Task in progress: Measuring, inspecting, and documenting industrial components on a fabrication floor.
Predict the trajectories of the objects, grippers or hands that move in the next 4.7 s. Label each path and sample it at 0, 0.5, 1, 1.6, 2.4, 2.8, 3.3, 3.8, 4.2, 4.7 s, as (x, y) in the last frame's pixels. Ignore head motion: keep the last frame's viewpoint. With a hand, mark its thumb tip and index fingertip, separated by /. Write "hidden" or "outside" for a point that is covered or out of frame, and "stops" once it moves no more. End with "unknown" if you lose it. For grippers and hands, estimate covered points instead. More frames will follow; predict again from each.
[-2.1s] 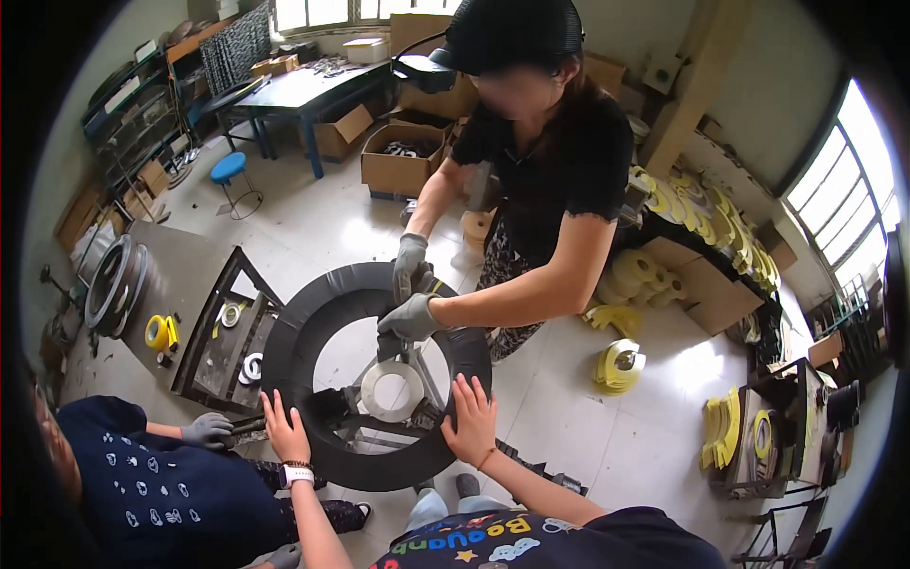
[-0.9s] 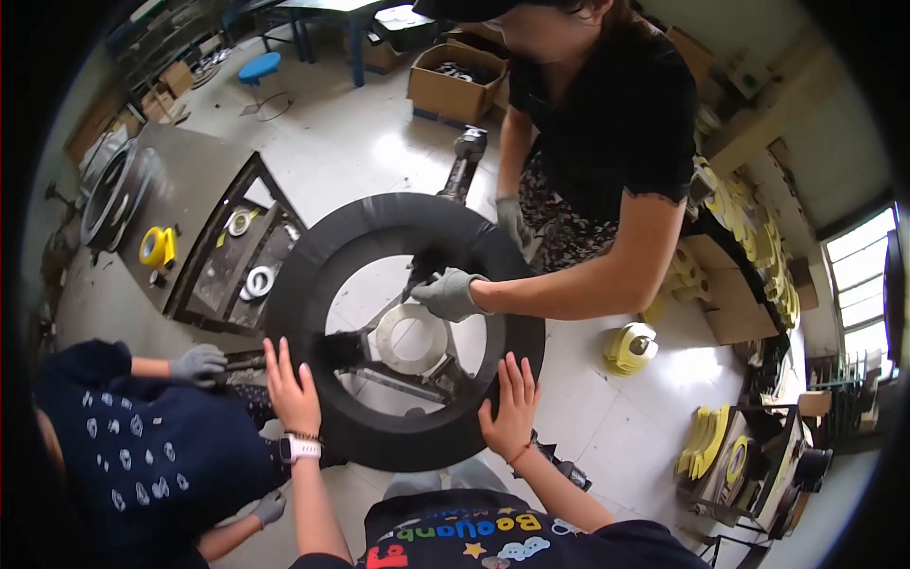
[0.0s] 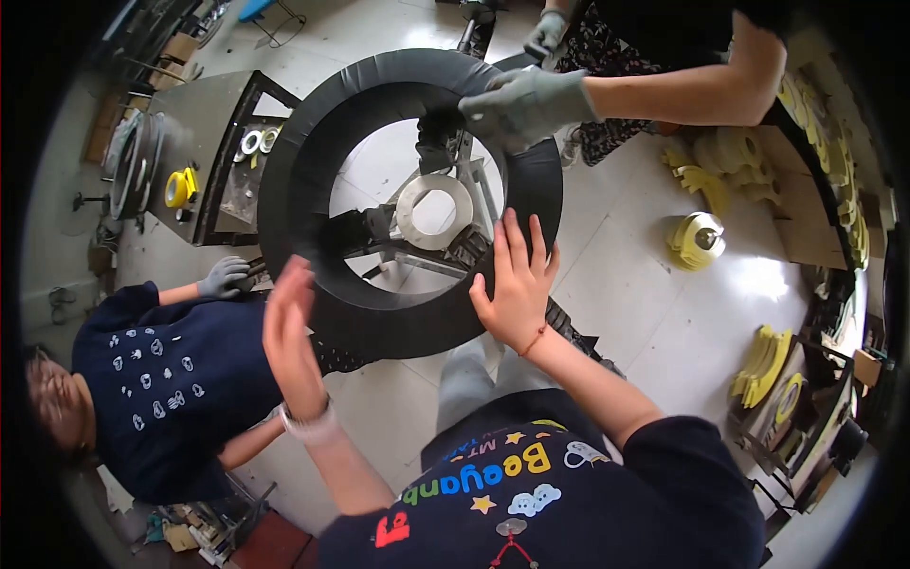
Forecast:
left hand: (310, 313)/(309, 285) outside outside outside outside unknown
right hand: (489, 278)/(504, 225) (484, 291)/(490, 246) (486, 283)/(493, 240) outside (619, 379)/(614, 367) (570, 363)/(583, 347) (585, 353)/(589, 343) (569, 383)/(575, 371) (560, 393)/(567, 379) (407, 372)/(404, 359)

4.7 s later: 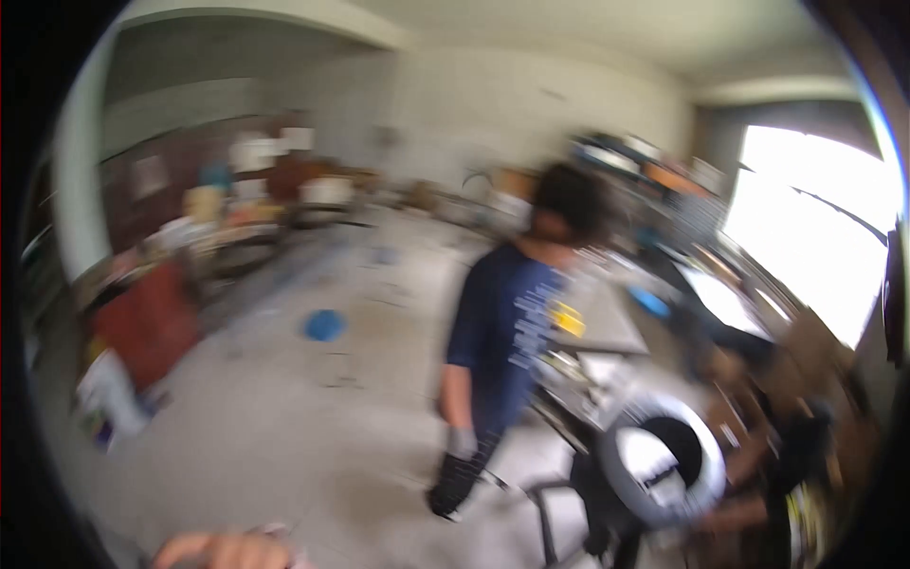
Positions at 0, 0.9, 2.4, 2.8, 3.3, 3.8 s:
black wrapped ring: (657, 462) (657, 462) (676, 494) (659, 497) (650, 511) (634, 512)
three-armed metal fixture stand: (597, 505) (597, 505) (665, 546) (641, 552) (628, 563) outside
left hand: (304, 526)/(320, 546) outside (654, 502)/(645, 499) (654, 497)/(647, 493) (637, 503)/(632, 499) (612, 497)/(605, 491)
right hand: (532, 514)/(536, 510) (519, 568)/outside outside outside outside outside

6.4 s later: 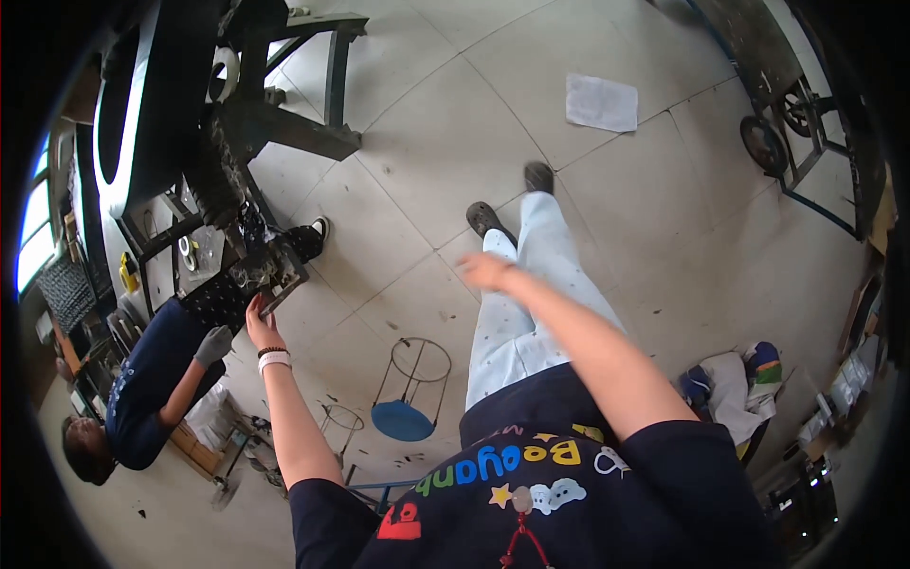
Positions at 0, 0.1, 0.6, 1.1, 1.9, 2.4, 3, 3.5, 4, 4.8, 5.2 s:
black wrapped ring: (149, 107) (118, 98) (149, 75) (137, 102) (140, 123) (99, 147) (180, 75) (137, 51) (129, 82) (102, 93) (103, 117)
three-armed metal fixture stand: (249, 100) (218, 91) (259, 71) (239, 97) (237, 116) (207, 126) (270, 82) (250, 83) (307, 28) (208, 51) (208, 94)
left hand: (249, 308)/(251, 296) (236, 323)/(237, 321) (304, 279)/(279, 262) (252, 276)/(224, 297) (245, 294)/(214, 302) (228, 331)/(217, 334) unknown
right hand: (447, 285)/(437, 274) (586, 234)/(587, 231) (666, 289)/(662, 291) (613, 260)/(605, 258) (531, 257)/(526, 257) (527, 245)/(520, 244) (533, 243)/(526, 242) (540, 252)/(534, 250) (567, 213)/(559, 210) outside (464, 35)/(403, 28)

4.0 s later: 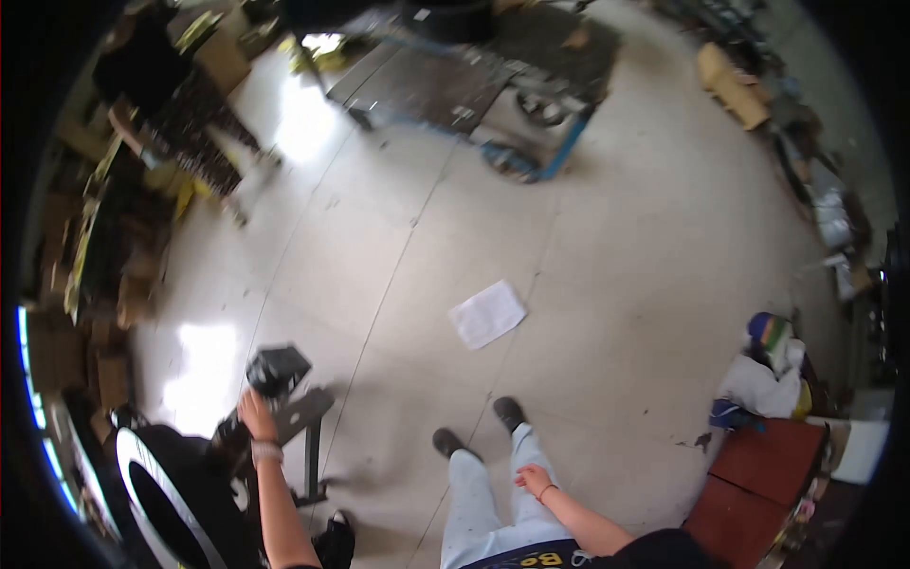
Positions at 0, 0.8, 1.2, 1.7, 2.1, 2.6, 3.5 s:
black wrapped ring: (178, 498) (161, 504) (174, 522) outside outside outside (759, 418)
three-armed metal fixture stand: (277, 441) (236, 492) (255, 515) (302, 548) (367, 567) (496, 546) (744, 358)
left hand: (256, 398)/(251, 389) (341, 463)/(342, 449) (344, 479)/(347, 465) (407, 525)/(405, 516) (509, 535)/(504, 527) (640, 478)/(635, 477) (765, 305)/(761, 308)
right hand: (522, 471)/(517, 471) (349, 467)/(297, 458) (380, 459)/(344, 465) (435, 509)/(404, 513) (533, 524)/(509, 528) (664, 463)/(645, 471) (774, 293)/(766, 300)

